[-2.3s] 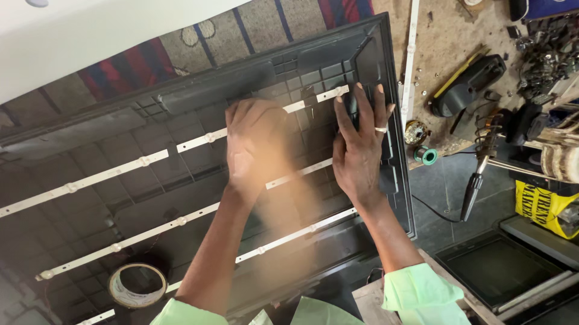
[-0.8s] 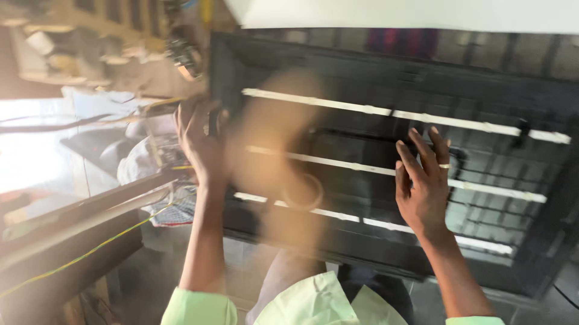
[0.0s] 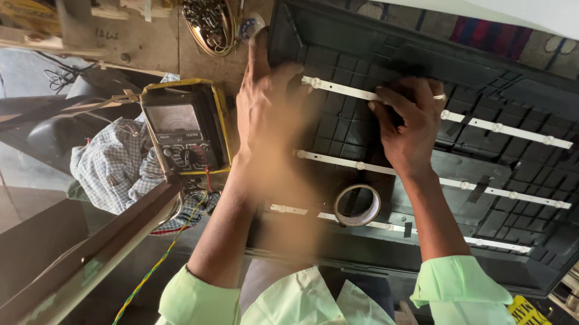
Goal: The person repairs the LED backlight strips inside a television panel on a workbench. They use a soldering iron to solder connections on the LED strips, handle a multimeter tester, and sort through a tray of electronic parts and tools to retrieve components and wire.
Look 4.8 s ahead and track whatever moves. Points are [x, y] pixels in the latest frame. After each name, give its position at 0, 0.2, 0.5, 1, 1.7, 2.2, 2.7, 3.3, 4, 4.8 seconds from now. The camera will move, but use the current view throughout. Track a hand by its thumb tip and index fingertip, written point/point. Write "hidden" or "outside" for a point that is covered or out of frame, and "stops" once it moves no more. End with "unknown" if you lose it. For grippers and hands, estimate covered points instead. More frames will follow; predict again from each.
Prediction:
left hand: [309, 91]/[297, 70] [308, 89]/[298, 74] [309, 87]/[299, 75] [302, 91]/[297, 76] [296, 170]/[291, 168] [292, 159]/[288, 163] [288, 156]/[286, 158] [283, 159]/[279, 161] [262, 155]/[257, 152] [291, 154]/[284, 153]
right hand: [371, 104]/[376, 97] [372, 100]/[377, 95] [372, 100]/[377, 96] [375, 103]/[377, 99] [352, 181]/[353, 175] [323, 161]/[319, 156] [323, 160]/[319, 157] [428, 210]/[426, 188] outside outside

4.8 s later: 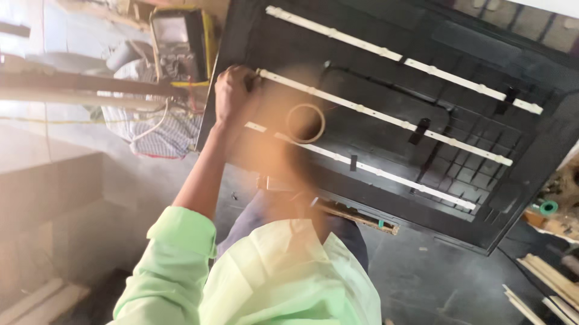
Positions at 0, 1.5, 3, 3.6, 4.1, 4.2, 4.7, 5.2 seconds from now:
black-handled soldering iron: hidden [314, 48] [301, 44] stops
left hand: [258, 79]/[254, 78] [276, 48]/[284, 30] [254, 78]/[254, 82] stops
right hand: [537, 211]/[541, 202] [327, 31]/[339, 46] [312, 39]/[325, 32] [312, 40]/[324, 33] [313, 41]/[325, 32] [313, 40]/[325, 32] [314, 37]/[327, 27] [316, 38]/[326, 33]

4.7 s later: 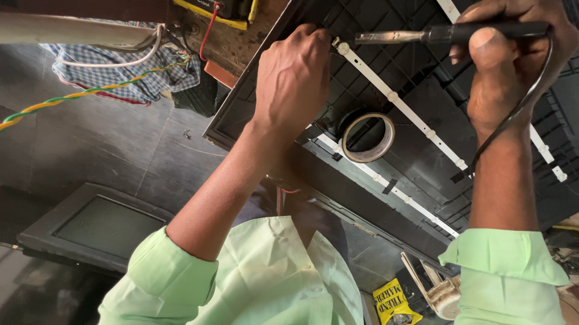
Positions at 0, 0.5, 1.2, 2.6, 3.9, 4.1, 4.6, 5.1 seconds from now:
black-handled soldering iron: [436, 35] [436, 36] [436, 41] [430, 59] [454, 61] [462, 74] [376, 141] [352, 130]
left hand: [323, 50]/[320, 50] [325, 53]/[323, 49] [326, 51]/[324, 47] [330, 51]/[329, 38] [322, 51]/[317, 49] [311, 58]/[302, 56] [344, 41]/[342, 29] [352, 21]/[339, 24]
right hand: [478, 46]/[488, 29] [478, 48]/[479, 36] [470, 66]/[472, 44] [458, 78]/[462, 60] [482, 96]/[487, 74] [494, 101]/[499, 81] [381, 167]/[391, 151] [345, 152]/[361, 138]

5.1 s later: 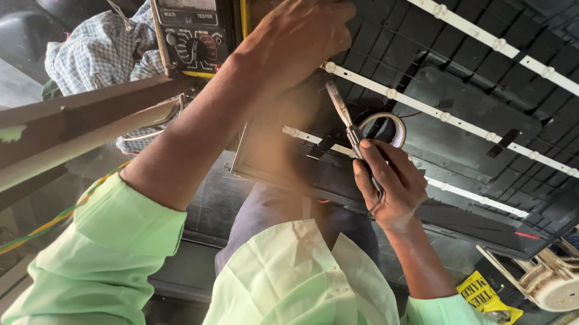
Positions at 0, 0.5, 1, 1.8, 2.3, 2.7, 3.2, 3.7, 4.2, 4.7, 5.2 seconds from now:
black-handled soldering iron: [356, 137] [353, 133] [351, 129] [390, 143] [434, 160] [445, 162] [447, 158] [457, 162] [463, 165] [470, 170] [464, 174]
left hand: [333, 41]/[322, 47] [341, 46]/[320, 53] [340, 54]/[325, 59] [339, 44]/[332, 38] outside outside outside outside outside outside [334, 64]/[333, 42]
right hand: [355, 158]/[365, 143] [352, 155]/[362, 139] [351, 152]/[355, 137] [392, 166]/[404, 149] [437, 186]/[448, 171] [451, 189]/[459, 174] [455, 185]/[460, 171] [464, 189]/[469, 175] [470, 191]/[475, 178] [478, 197]/[484, 185] [473, 205]/[476, 192]

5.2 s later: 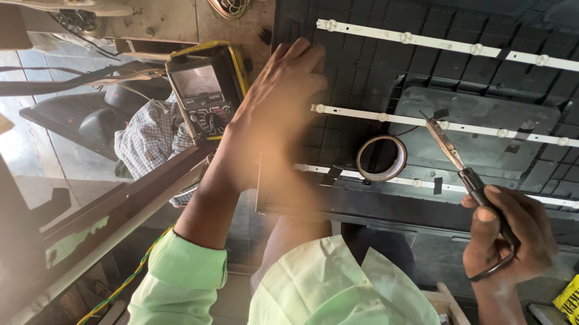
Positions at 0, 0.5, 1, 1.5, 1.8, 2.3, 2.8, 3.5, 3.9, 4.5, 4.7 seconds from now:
black-handled soldering iron: [470, 180] [544, 216] outside outside outside outside outside hidden hidden hidden hidden
wooden tool drawer: hidden hidden hidden [444, 248] [444, 248] [444, 248] [444, 248] [444, 248] [444, 248] [408, 216] [404, 217]
left hand: [318, 111]/[311, 96] [318, 113]/[312, 98] [296, 97]/[306, 91] [283, 79]/[285, 75] [283, 79]/[286, 75] [289, 93]/[287, 84] [275, 77]/[279, 70] [268, 75]/[272, 62] [302, 236]/[312, 223] [347, 230]/[355, 198] [343, 236]/[353, 208]
right hand: [485, 209]/[489, 195] [545, 252]/[547, 229] outside outside outside outside outside outside [494, 268]/[479, 253] [396, 216]/[397, 207] [390, 221]/[387, 219]

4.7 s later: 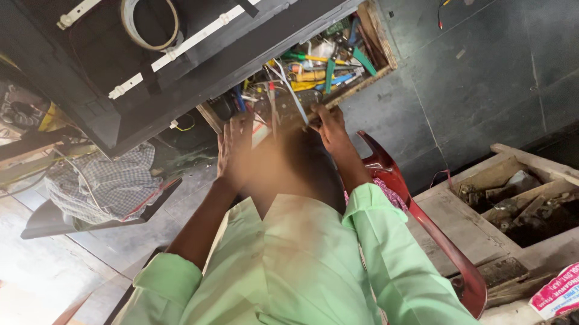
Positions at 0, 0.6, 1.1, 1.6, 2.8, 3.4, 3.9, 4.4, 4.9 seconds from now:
flat yellow piece: [306, 86] [306, 86] [306, 86] [306, 86] [306, 86] [315, 91] [321, 94] [331, 91] [336, 92]
left hand: [267, 144]/[248, 109] [269, 154]/[260, 121] [269, 147]/[258, 116] [257, 126]/[245, 105] [246, 113]/[230, 83] [284, 107]/[282, 93] [261, 109]/[260, 102] [293, 99]/[294, 81] [307, 92]/[314, 70]
right hand: [312, 101]/[313, 102] [320, 116]/[323, 111] [320, 115]/[319, 115] [321, 120]/[322, 113] [352, 109]/[355, 98] [326, 100]/[312, 97] [338, 93]/[329, 96] [354, 96]/[347, 90] [359, 90]/[353, 83]

